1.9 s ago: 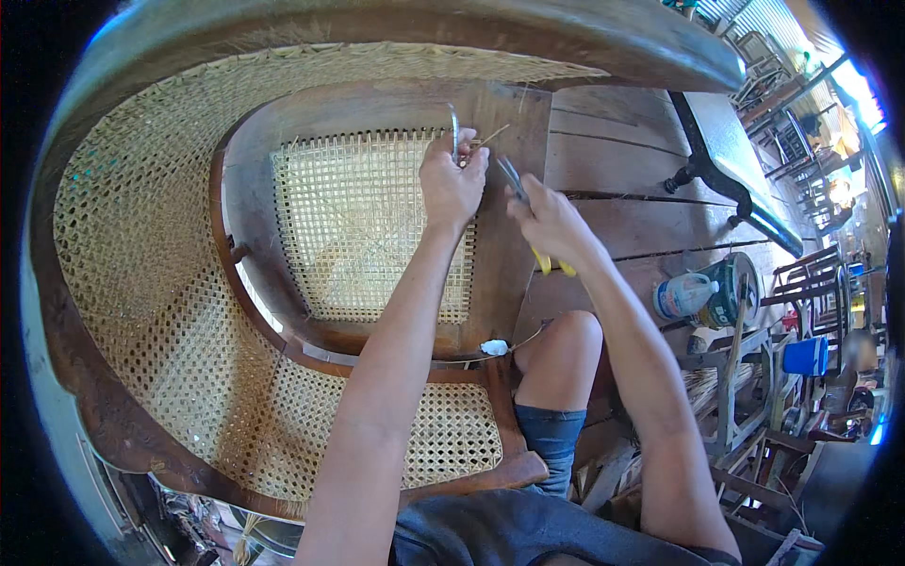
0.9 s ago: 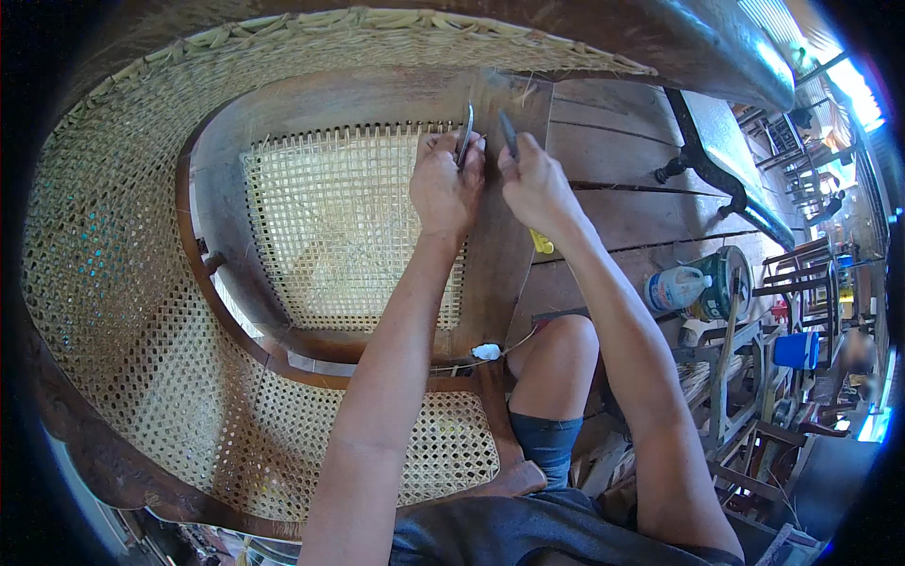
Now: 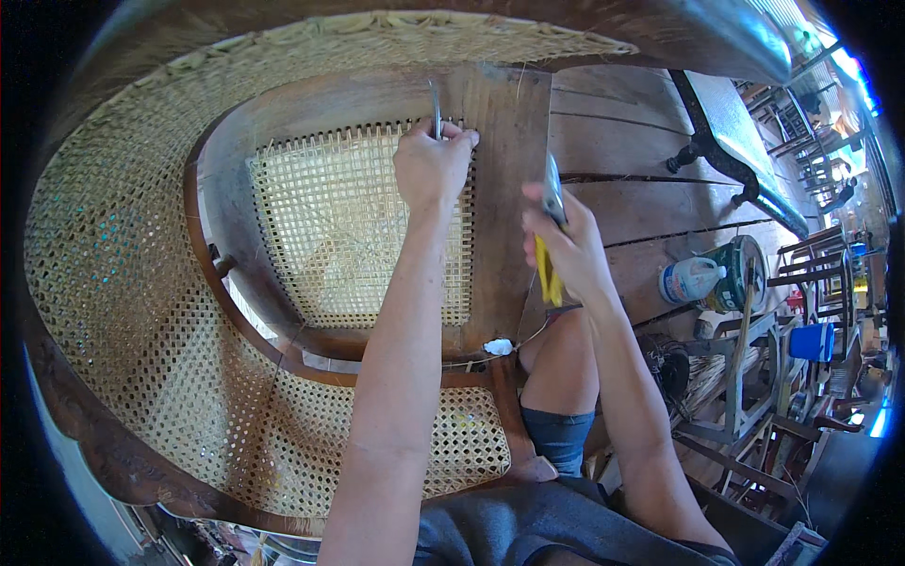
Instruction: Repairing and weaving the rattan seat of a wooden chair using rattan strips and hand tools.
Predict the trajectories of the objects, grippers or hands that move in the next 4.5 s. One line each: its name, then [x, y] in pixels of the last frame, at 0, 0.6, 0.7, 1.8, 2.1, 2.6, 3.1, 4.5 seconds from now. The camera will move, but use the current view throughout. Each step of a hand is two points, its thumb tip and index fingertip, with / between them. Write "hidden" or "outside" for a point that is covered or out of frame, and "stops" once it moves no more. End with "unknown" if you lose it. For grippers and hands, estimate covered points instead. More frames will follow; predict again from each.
yellow-handled snips: [552, 229] [590, 422] [582, 414] [577, 437] [576, 434] [612, 330] [401, 356] [376, 348]
curved metal weaving tool: [437, 116] [508, 415] [575, 512] [401, 444] [410, 438] [332, 426] [291, 312] [299, 305]
left hand: [471, 137]/[456, 144] [531, 458]/[529, 455] outside/[578, 550] [436, 454]/[437, 464] [441, 448]/[442, 457] [357, 419]/[378, 435] [297, 315]/[299, 325] [312, 306]/[312, 313]
right hand: [529, 216]/[527, 197] [572, 418]/[573, 416] [561, 416]/[563, 413] [565, 442]/[570, 437] [566, 438]/[573, 438] [592, 320]/[591, 307] [386, 359]/[380, 346] [365, 346]/[367, 333]

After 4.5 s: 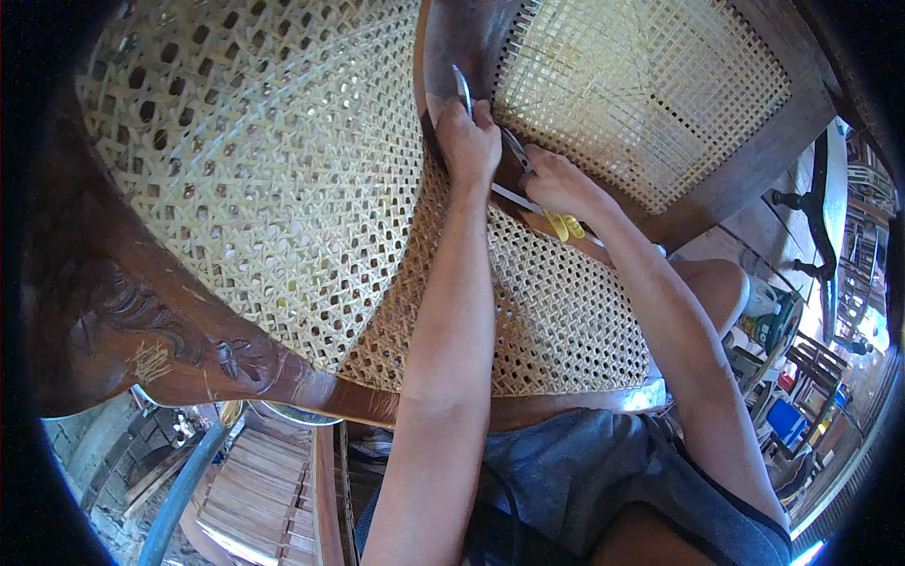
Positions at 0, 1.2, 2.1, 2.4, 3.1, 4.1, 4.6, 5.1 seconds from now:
yellow-handled snips: [540, 187] [531, 177] [547, 200] [668, 252] [675, 383] [672, 393] stops
curved metal weaving tool: [464, 93] [461, 115] [454, 116] [451, 116] [456, 112] [458, 112] stops
left hand: [484, 102]/[473, 110] [481, 121]/[480, 127] [473, 125]/[476, 134] [476, 117]/[477, 121] [479, 118]/[480, 123] [478, 121]/[481, 122] [489, 119]/[493, 125] [490, 117]/[482, 126]
right hand: [533, 178]/[531, 165] [519, 164]/[521, 155] [501, 158]/[507, 146] [648, 258]/[657, 233] [669, 375]/[683, 349] [621, 212]/[618, 207] [515, 126]/[501, 111] [500, 114]/[501, 110]

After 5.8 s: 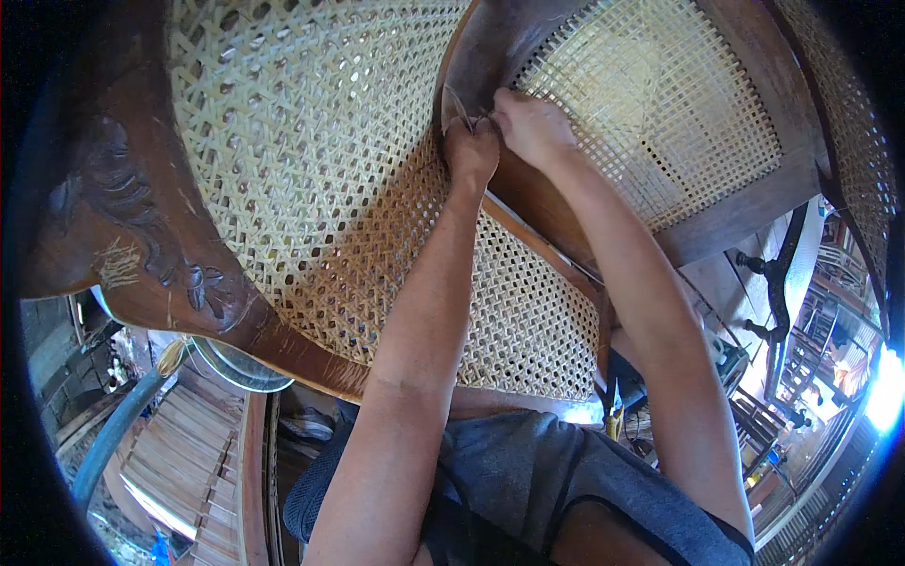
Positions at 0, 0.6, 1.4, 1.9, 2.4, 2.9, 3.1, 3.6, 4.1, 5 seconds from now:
curved metal weaving tool: [461, 110] [467, 107] [661, 314] [660, 344] [682, 333] [710, 312] [703, 294] [681, 278] [753, 363] [585, 269]
long rattan strip: [583, 265] [583, 265] [583, 265] [583, 265] [583, 265] [583, 265] [583, 265] [583, 265] [583, 265] [541, 239]
short thin rattan strand: [485, 116] hidden hidden hidden hidden [657, 287] [662, 271] hidden hidden hidden
left hand: [485, 120]/[474, 122] [494, 120]/[483, 126] [649, 317]/[655, 308] [652, 348]/[659, 336] [658, 318]/[655, 321] [609, 277]/[601, 283] [575, 258]/[569, 265] [640, 281]/[636, 263] [582, 235]/[580, 232] [578, 256]/[568, 250]
right hand: [512, 116]/[507, 103] [676, 264]/[673, 264] [611, 390]/[625, 385] [681, 343]/[678, 330] [673, 334]/[668, 328] [698, 301]/[690, 304] [692, 286]/[683, 290] [665, 271]/[659, 281] [779, 350]/[776, 334] [598, 274]/[599, 269]

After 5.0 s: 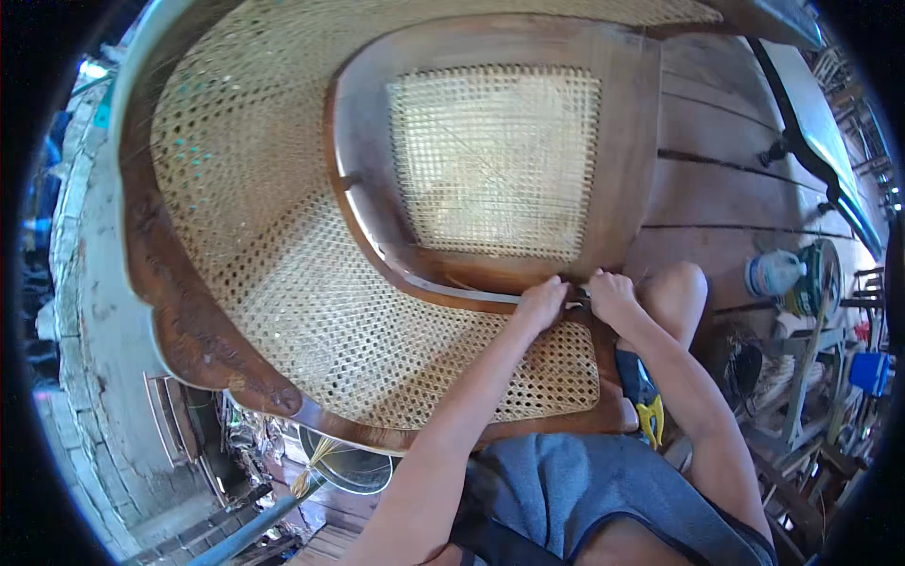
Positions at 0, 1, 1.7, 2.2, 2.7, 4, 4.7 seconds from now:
curved metal weaving tool: [584, 296] hidden [693, 289] [618, 312] [629, 281] hidden hidden
small white wad: hidden [596, 276] [672, 274] [590, 307] [618, 284] hidden hidden
long rattan strip: [509, 300] [486, 254] [627, 265] [633, 243] [655, 244] [379, 278] [477, 320]
left hand: [565, 291]/[559, 291] [443, 272]/[445, 269] [542, 337]/[544, 335] [541, 340]/[547, 340] [555, 336]/[549, 344] [455, 379]/[450, 374] [526, 337]/[522, 331]
right hand: [596, 293]/[597, 287] [591, 291]/[600, 267] [685, 272]/[671, 247] [577, 320]/[581, 313] [588, 296]/[599, 287] [595, 291]/[588, 283] [590, 289]/[582, 280]

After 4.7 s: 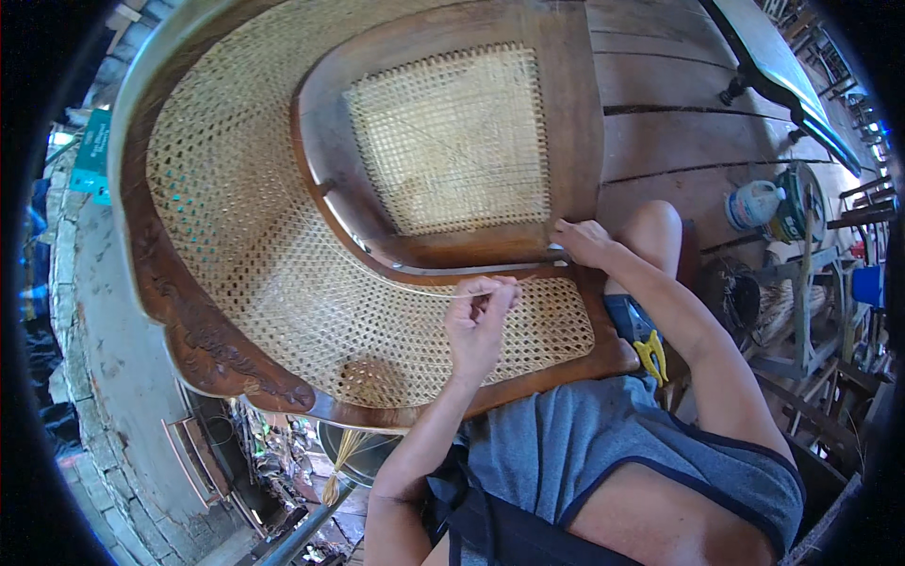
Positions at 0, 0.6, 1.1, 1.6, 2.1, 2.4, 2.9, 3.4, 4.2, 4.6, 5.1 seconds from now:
curved metal weaving tool: hidden [610, 210] [625, 116] [486, 189] [503, 228] [476, 222] hidden hidden hidden hidden hidden
long rattan strip: [460, 286] [501, 241] [479, 183] [430, 226] [346, 258] [388, 364] [403, 371] [412, 357] [398, 358] [393, 347] [391, 345]
left hand: [507, 292]/[502, 287] [473, 253]/[476, 252] [351, 274]/[343, 274] [457, 214]/[459, 200] [391, 181]/[391, 169] [429, 230]/[430, 227] [433, 234]/[429, 229] [436, 224]/[436, 222] [434, 231]/[434, 223] [435, 230]/[434, 219] [441, 231]/[439, 225]
right hand: [569, 248]/[560, 241] [592, 219]/[596, 218] [598, 116]/[603, 117] [474, 207]/[478, 198] [493, 231]/[497, 223] [478, 222]/[482, 219] [460, 222]/[465, 220] stops

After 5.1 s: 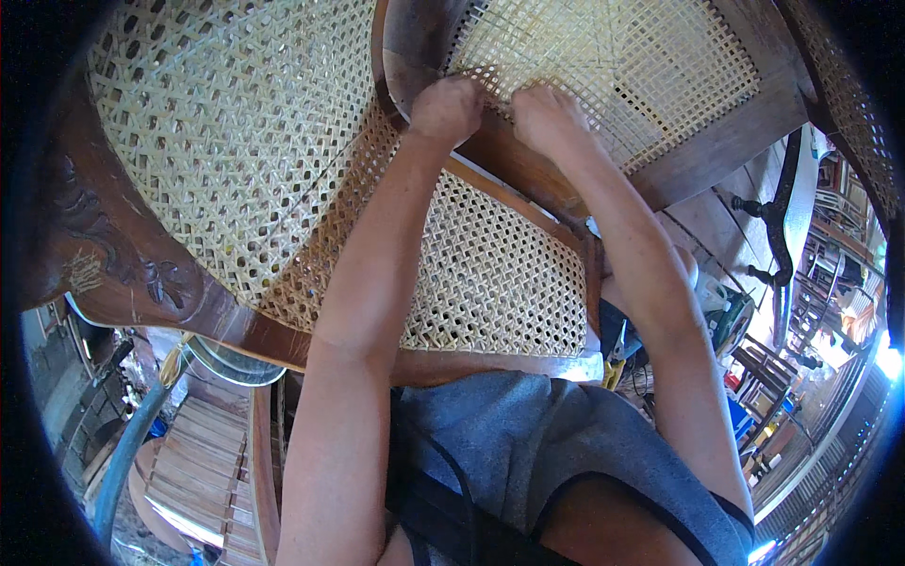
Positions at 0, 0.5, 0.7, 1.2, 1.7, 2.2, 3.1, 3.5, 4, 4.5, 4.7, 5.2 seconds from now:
curved metal weaving tool: hidden [484, 103] [483, 106] [598, 122] [512, 117] [502, 112] hidden hidden [542, 115] hidden hidden hidden
long rattan strip: [320, 201] [266, 198] [281, 182] [415, 128] [388, 164] hidden hidden hidden [411, 144] [408, 147] [408, 146] [419, 131]
left hand: [477, 104]/[477, 95] [472, 103]/[474, 97] [473, 106]/[476, 98] [530, 107]/[532, 99] [489, 104]/[484, 99] [468, 101]/[469, 97] [493, 107]/[489, 105] [492, 109]/[482, 107] [521, 104]/[523, 101] [494, 103]/[488, 101] [501, 103]/[496, 95] [511, 117]/[505, 105]
right hand: [525, 117]/[526, 112] [502, 126]/[506, 119] [498, 125]/[501, 116] [595, 130]/[607, 134] [529, 134]/[532, 136] [512, 125]/[517, 121] [586, 123]/[593, 140] [606, 129]/[614, 151] [555, 118]/[560, 131] [526, 128]/[533, 125] [531, 127]/[536, 123] [531, 116]/[537, 129]

